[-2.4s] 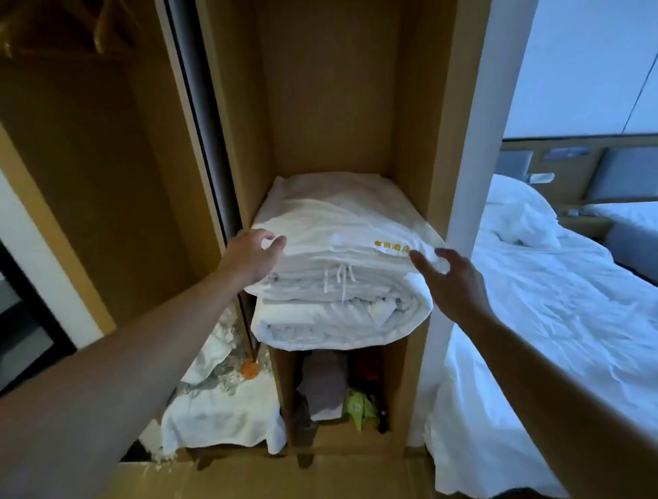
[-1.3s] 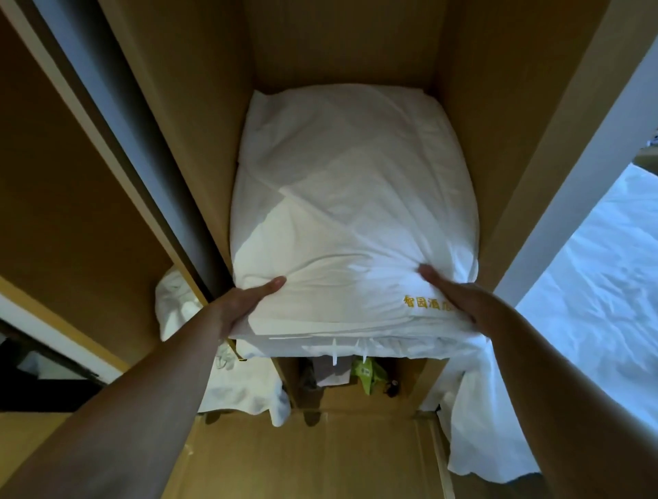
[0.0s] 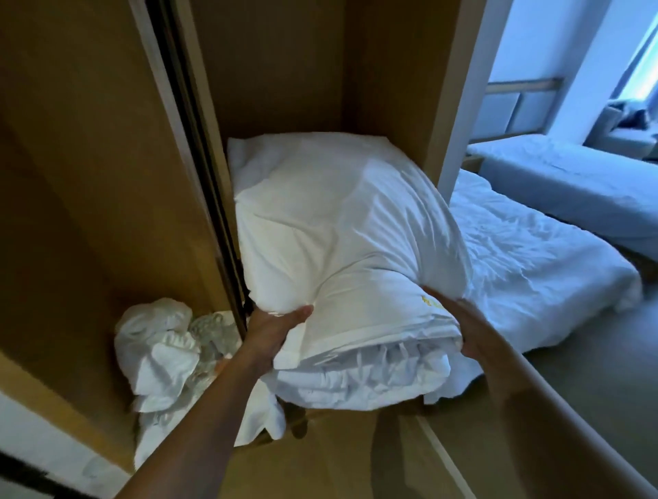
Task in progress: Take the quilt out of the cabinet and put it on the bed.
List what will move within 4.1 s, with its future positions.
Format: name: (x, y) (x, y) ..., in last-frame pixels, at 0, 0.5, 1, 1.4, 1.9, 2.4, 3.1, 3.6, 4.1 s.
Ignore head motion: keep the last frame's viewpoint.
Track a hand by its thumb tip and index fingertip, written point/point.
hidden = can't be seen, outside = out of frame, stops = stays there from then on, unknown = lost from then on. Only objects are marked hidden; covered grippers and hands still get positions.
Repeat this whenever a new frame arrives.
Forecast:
white padded quilt: (355, 383) outside outside outside outside outside outside outside outside
white pillowcase with gold logo: (344, 226) (492, 317) outside outside outside outside outside outside outside
folded white duvet cover with ties: (365, 350) (488, 475) outside outside outside outside outside outside outside
left hand: (316, 308)/(295, 298) (413, 440)/(378, 370) outside outside outside outside outside outside outside
right hand: (420, 293)/(422, 299) (627, 449)/(596, 407) outside outside outside outside outside outside outside

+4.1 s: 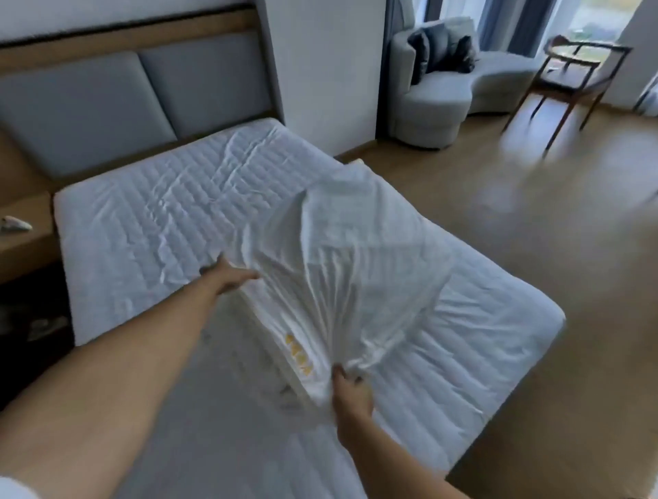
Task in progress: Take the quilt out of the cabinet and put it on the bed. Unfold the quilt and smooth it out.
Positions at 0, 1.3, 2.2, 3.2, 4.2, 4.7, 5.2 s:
white padded quilt: (262, 365) (309, 269) stops
white pillowcase with gold logo: (344, 262) (334, 289) (499, 230) (563, 185) (334, 147) (264, 157) (210, 172)
folded white duvet cover with ties: (278, 334) (367, 378) (494, 296) (570, 226) (369, 162) (305, 159) (253, 165)
left hand: (266, 271)/(221, 254) (294, 282)/(284, 283) (533, 173)/(522, 172) (603, 110)/(594, 107) (353, 56)/(346, 56) (271, 64)/(267, 65) (208, 70)/(202, 71)
right hand: (332, 361)/(332, 376) (407, 218)/(408, 214) (632, 145)/(633, 139) (647, 104)/(651, 97) (377, 45)/(375, 42) (283, 54)/(277, 52) (214, 56)/(207, 57)

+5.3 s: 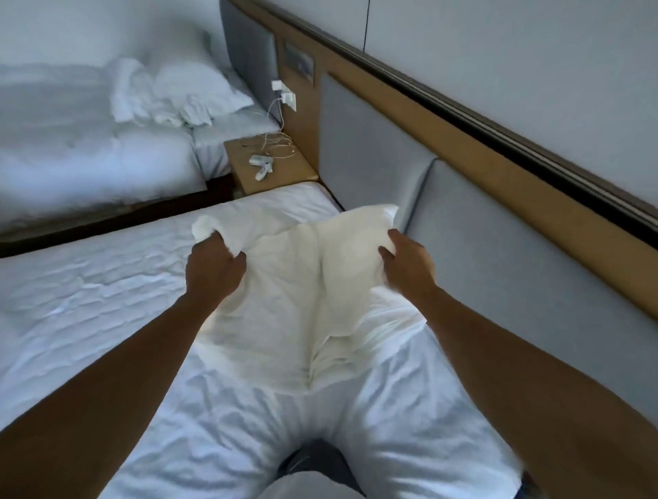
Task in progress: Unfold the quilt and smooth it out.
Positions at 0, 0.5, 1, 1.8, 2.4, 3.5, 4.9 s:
white pillowcase with gold logo: (308, 298) (285, 280) (263, 283) stops
folded white duvet cover with ties: (339, 365) (309, 338) (285, 313) stops
left hand: (240, 255)/(227, 248) (266, 337)/(242, 332) (343, 326)/(327, 313) unknown
right hand: (383, 245)/(386, 235) (371, 330)/(383, 319) (408, 300)/(407, 289) outside outside outside outside

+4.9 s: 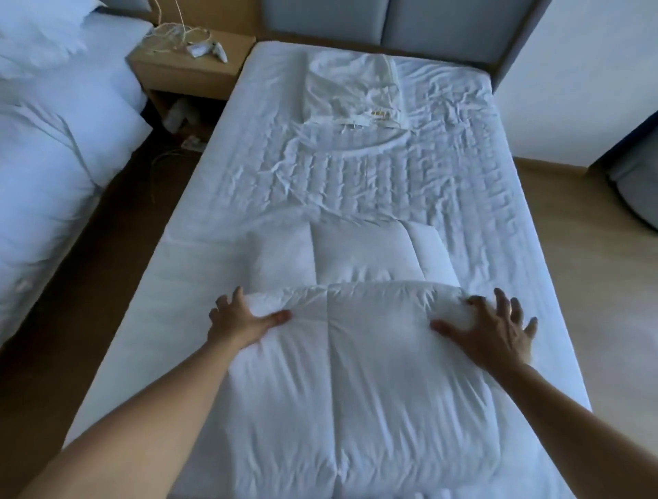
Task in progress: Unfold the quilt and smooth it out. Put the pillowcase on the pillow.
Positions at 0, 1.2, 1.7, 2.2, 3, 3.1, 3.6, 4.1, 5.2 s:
white padded quilt: (355, 355) (359, 309) (374, 164) (376, 197) (376, 267) (381, 270) (367, 310) (333, 252) (333, 252)
left hand: (292, 312)/(236, 289) (311, 287)/(297, 292) (331, 128)/(318, 149) (323, 215)/(316, 208) (264, 400)/(265, 381) (233, 336)/(234, 327) (308, 439)/(311, 398) (309, 464)/(301, 439) outside
right hand: (433, 325)/(469, 300) (428, 286)/(426, 292) (454, 157)/(446, 176) (439, 272)/(441, 274) (462, 402)/(451, 402) (524, 368)/(497, 379) (399, 475)/(403, 455) (380, 487)/(385, 457) outside

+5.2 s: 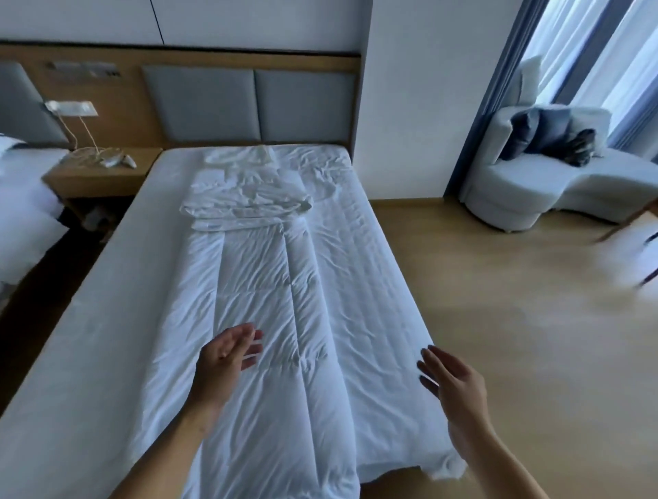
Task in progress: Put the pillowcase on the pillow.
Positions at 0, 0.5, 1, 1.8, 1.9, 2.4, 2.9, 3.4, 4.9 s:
left hand: (250, 334)/(256, 331) (394, 275)/(397, 274) (500, 229)/(499, 227) (435, 167)/(432, 167) (420, 154)/(418, 153) (370, 126)/(368, 125) (334, 112)/(332, 111) (280, 139)/(270, 144) (274, 130)/(265, 143)
right hand: (424, 356)/(425, 350) (514, 298)/(513, 294) (558, 246)/(557, 241) (476, 150)/(472, 151) (459, 140)/(456, 140) (391, 120)/(388, 123) (347, 103)/(347, 101) (296, 113)/(295, 114) (263, 128)/(260, 130)

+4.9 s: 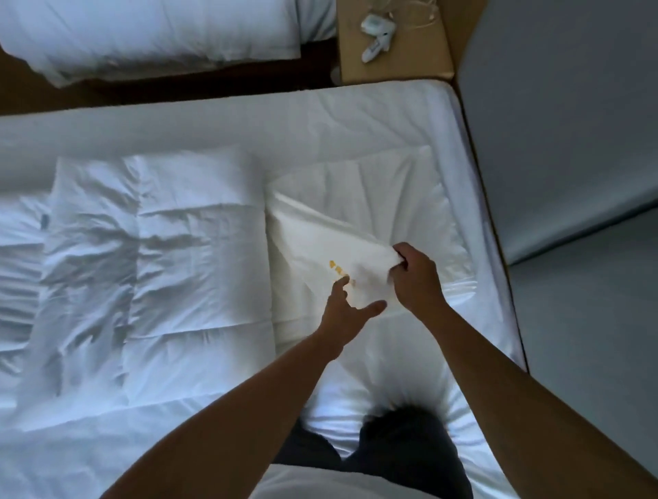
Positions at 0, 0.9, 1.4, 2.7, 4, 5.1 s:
white pillowcase with gold logo: (344, 242) (382, 209) (370, 217) (367, 252) (344, 240) (500, 303)
left hand: (388, 305)/(352, 279) (320, 172)/(330, 173) (361, 139)/(364, 149) (329, 211)/(334, 204) (320, 301)/(306, 307) (528, 194)/(524, 194)
right hand: (401, 266)/(387, 259) (461, 157)/(479, 186) (368, 179)/(377, 148) (374, 193)/(379, 181) (364, 174)/(376, 192) (568, 190)/(561, 217)

